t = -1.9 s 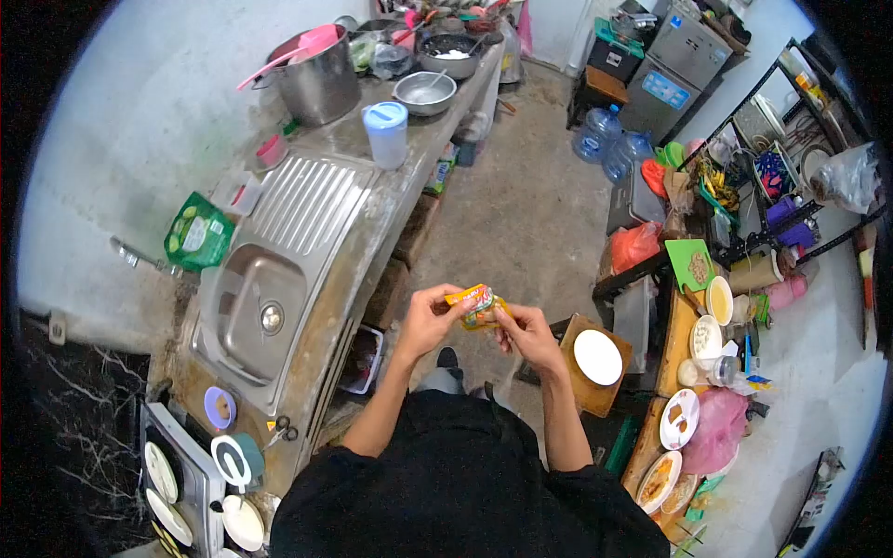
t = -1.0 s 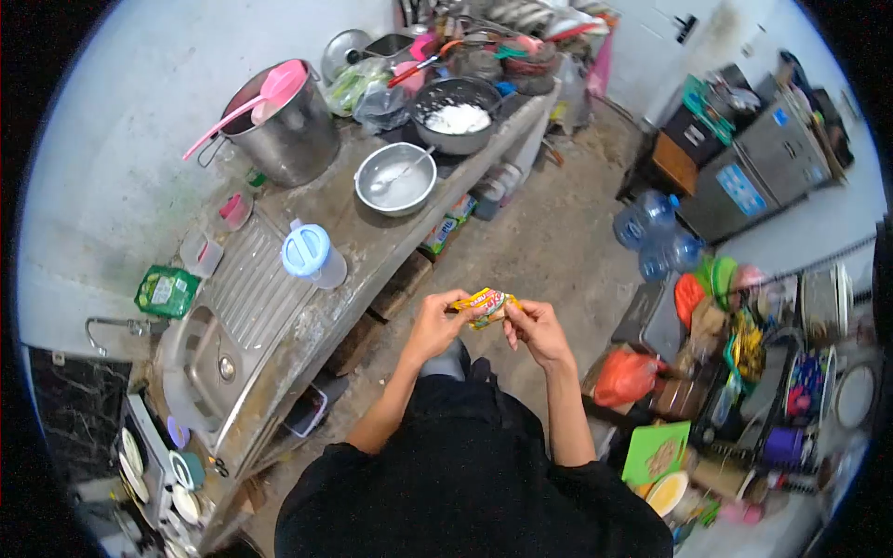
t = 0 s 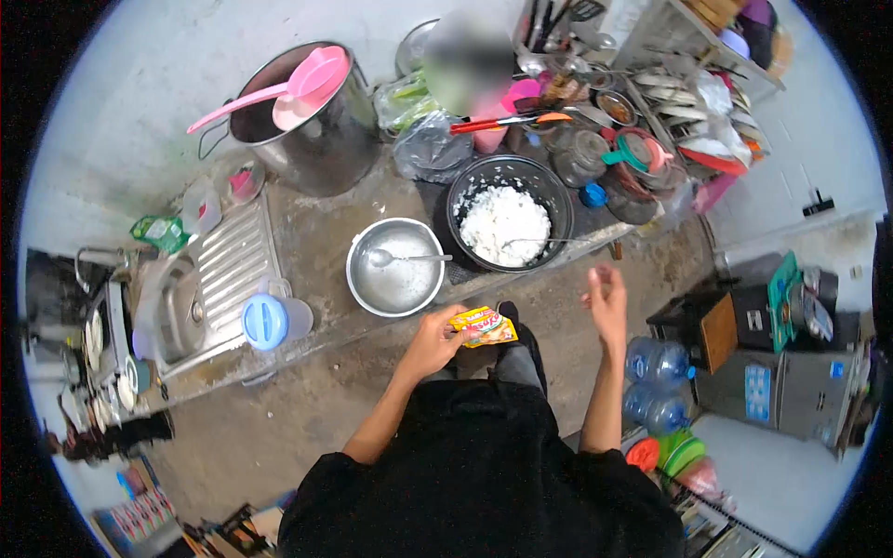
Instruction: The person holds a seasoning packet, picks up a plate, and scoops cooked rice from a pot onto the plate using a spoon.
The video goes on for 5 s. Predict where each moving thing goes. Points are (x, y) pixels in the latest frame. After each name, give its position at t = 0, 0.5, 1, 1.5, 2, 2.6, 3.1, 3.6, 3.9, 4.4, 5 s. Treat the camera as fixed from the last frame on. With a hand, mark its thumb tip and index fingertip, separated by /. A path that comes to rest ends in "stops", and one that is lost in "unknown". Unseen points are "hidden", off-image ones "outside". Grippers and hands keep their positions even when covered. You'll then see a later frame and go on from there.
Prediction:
yellow seasoning packet: (483, 326) (529, 301) (534, 291) (532, 294) (533, 287) (526, 272) (521, 270) (503, 278) (499, 281) (494, 288) (485, 309)
metal spoon: (537, 241) (536, 237) (549, 208) (546, 224) (547, 227) (569, 216) (568, 214) (558, 220) (564, 210) (525, 180) (505, 191)
left hand: (477, 333)/(474, 318) (520, 295)/(520, 292) (527, 288)/(527, 284) (523, 290)/(524, 286) (520, 282)/(524, 276) (526, 273)/(514, 261) (531, 273)/(511, 260) (509, 284)/(501, 275) (504, 287)/(500, 277) (496, 293)/(491, 284) (485, 316)/(481, 306)
right hand: (588, 275)/(588, 269) (564, 245)/(562, 241) (595, 206)/(591, 206) (589, 225)/(590, 225) (595, 236)/(596, 233) (600, 228)/(604, 229) (598, 228)/(600, 230) (594, 234)/(596, 235) (590, 219)/(595, 222) (564, 179)/(560, 175) (529, 178)/(527, 178)

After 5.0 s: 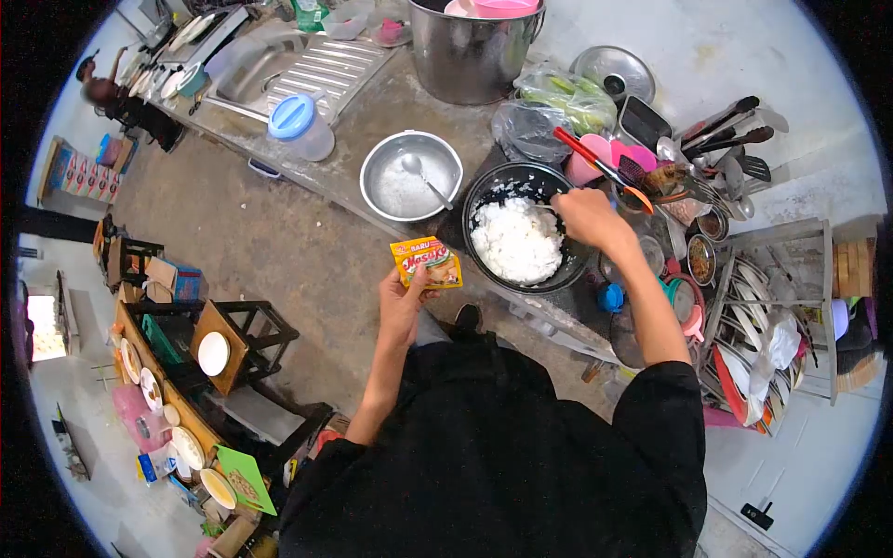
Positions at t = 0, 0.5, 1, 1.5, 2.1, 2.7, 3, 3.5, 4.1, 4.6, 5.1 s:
yellow seasoning packet: (427, 262) (450, 271) (467, 287) (474, 291) (469, 285) (369, 340) (321, 395) (267, 448) (217, 390) (219, 332) (247, 323)
metal spoon: (544, 208) (566, 235) (567, 239) (578, 238) (580, 251) stops
left hand: (421, 266)/(428, 259) (444, 271)/(450, 263) (462, 287)/(468, 282) (467, 289)/(466, 284) (456, 282)/(467, 277) (356, 349)/(359, 336) (310, 401)/(315, 395) (262, 460)/(264, 448) (211, 409)/(214, 395) (227, 353)/(242, 363) (226, 350)/(229, 352)
right hand: (571, 215)/(571, 215) (592, 255)/(591, 248) (590, 254)/(589, 249) (597, 249)/(603, 248) (543, 285)/(545, 279) (388, 354)/(396, 352) (339, 410)/(338, 401) (282, 451)/(280, 447) (226, 385)/(226, 384) (223, 338)/(224, 335) (248, 337)/(251, 333)

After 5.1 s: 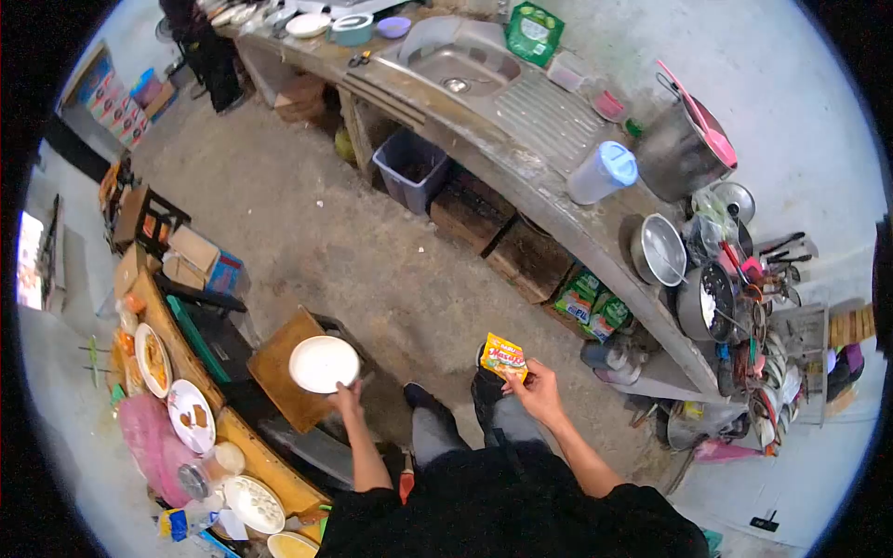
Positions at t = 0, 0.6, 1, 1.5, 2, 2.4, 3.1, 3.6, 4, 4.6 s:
yellow seasoning packet: (504, 357) (653, 326) (657, 310) (647, 280) (636, 242) (636, 249) (623, 250) (620, 212) (583, 154) (474, 105)
white oval plate: (324, 364) (586, 274) (587, 232) (564, 192) (587, 207) (612, 201) stops
clear plastic pitcher with blue lid: (603, 172) (603, 172) (603, 172) (603, 172) (603, 172) (603, 172) (660, 180) (595, 105) (516, 47) (344, 23)
left hand: (337, 380)/(333, 382) (557, 269)/(540, 263) (563, 209)/(552, 212) (539, 170)/(527, 179) (565, 176)/(561, 190) (600, 180)/(587, 176) (628, 187)/(648, 169) (571, 126)/(569, 93) (514, 74)/(482, 57) (356, 53)/(333, 44)
right hand: (508, 374)/(507, 369) (649, 340)/(648, 335) (656, 323)/(654, 319) (648, 292)/(645, 290) (634, 252)/(632, 251) (632, 258)/(631, 256) (619, 260)/(619, 265) (618, 225)/(619, 224) (585, 163)/(586, 168) (478, 113)/(476, 118)

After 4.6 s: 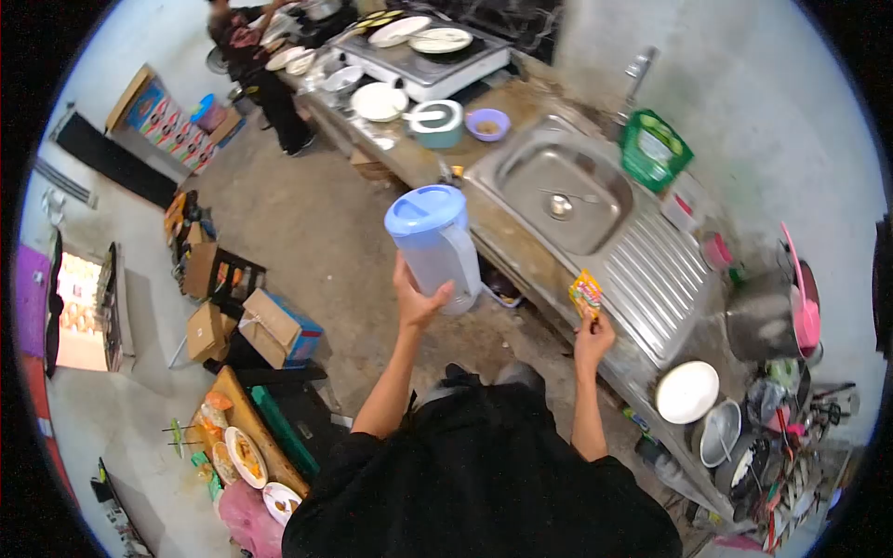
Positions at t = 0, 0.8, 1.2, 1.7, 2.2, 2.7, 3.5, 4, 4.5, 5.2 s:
yellow seasoning packet: (585, 293) (372, 92) (351, 60) (327, 34) (332, 37) (332, 37) (370, 174) (503, 348) (620, 483) (707, 507)
clear plastic pitcher with blue lid: (434, 246) (303, 64) (317, 19) outside (375, 7) (376, 7) (376, 7) hidden hidden hidden
left hand: (454, 280)/(419, 239) (323, 91)/(310, 81) (331, 34)/(321, 27) (362, 2)/outside (384, 16)/(378, 7) (369, 16)/(364, 8) (385, 148)/(399, 148) (514, 337)/(527, 347) (654, 397)/(658, 374) (652, 371)/(659, 361)
right hand: (588, 307)/(584, 309) (376, 104)/(377, 109) (352, 69)/(352, 72) (326, 44)/(326, 46) (329, 48)/(331, 49) (328, 48)/(329, 50) (359, 192)/(363, 195) (477, 358)/(484, 360) (597, 479)/(595, 481) (695, 510)/(696, 507)

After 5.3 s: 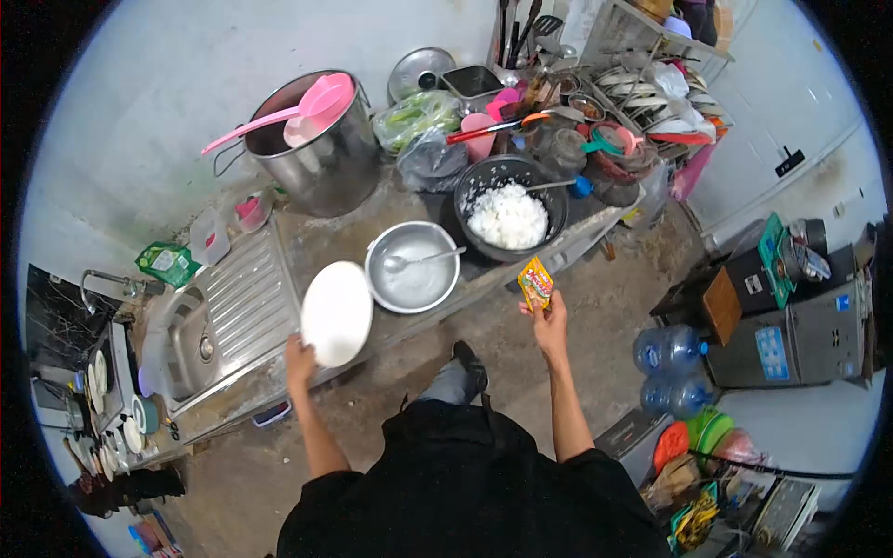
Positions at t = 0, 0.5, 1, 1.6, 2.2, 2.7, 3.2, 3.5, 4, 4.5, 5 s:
yellow seasoning packet: (536, 282) (600, 212) (604, 191) (601, 185) stops
white oval plate: (336, 314) (291, 226) (523, 216) (528, 230) (490, 267) (470, 274) (448, 265) (461, 249) (453, 244) (453, 232) (433, 228)
metal spoon: (548, 186) (548, 186) (548, 186) (548, 186) (541, 188) (528, 188) (516, 196) (516, 200) (501, 224) (504, 226) (530, 208)
left hand: (308, 346)/(300, 333) (287, 299)/(263, 295) (494, 290)/(488, 274) (517, 306)/(490, 281) (472, 323)/(460, 310) (451, 321)/(422, 294) (439, 323)/(405, 303) (459, 302)/(425, 281) (450, 297)/(416, 276) (460, 286)/(418, 267) (425, 293)/(380, 281)
right hand: (537, 297)/(535, 292) (601, 225)/(604, 230) (615, 203)/(615, 203) (603, 202)/(610, 209) (553, 185)/(560, 176) (541, 183)/(541, 183) (531, 199)/(527, 195) (533, 199)/(528, 196) (522, 227)/(515, 225) (520, 229)/(523, 234) (545, 202)/(554, 208)

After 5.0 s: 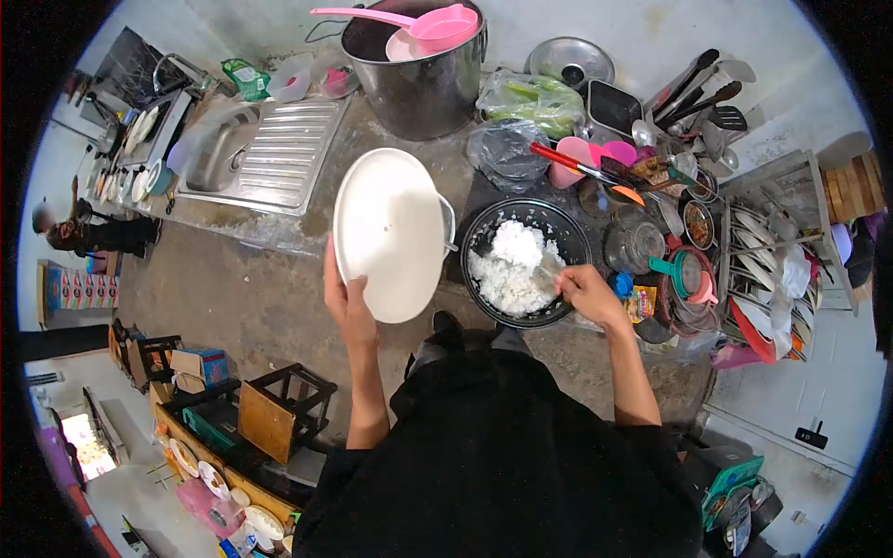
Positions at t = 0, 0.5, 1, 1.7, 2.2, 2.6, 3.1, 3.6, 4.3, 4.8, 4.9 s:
white oval plate: (389, 234) (531, 262) (552, 275) (543, 280) (446, 306) (435, 339) (443, 329) (445, 329) (432, 330) (491, 300) (504, 291)
metal spoon: (544, 271) (546, 266) (565, 233) (576, 233) (567, 248) (527, 257) (516, 267) (522, 269) (527, 258) (537, 266) (530, 261)
left hand: (360, 275)/(337, 236) (486, 271)/(484, 247) (500, 281)/(509, 261) (498, 292)/(501, 271) (409, 339)/(407, 316) (411, 373)/(400, 355) (423, 365)/(409, 345) (425, 361)/(406, 341) (411, 365)/(395, 343) (456, 332)/(444, 301) (468, 323)/(461, 295)
right hand: (557, 280)/(562, 292) (586, 297)/(585, 296) (612, 285)/(613, 279) (628, 275)/(631, 276) (609, 280)/(611, 272) (563, 277)/(558, 267) (531, 280)/(531, 275) (531, 280)/(529, 287) (545, 267)/(551, 273) (586, 295)/(585, 304) (579, 300)/(579, 301)

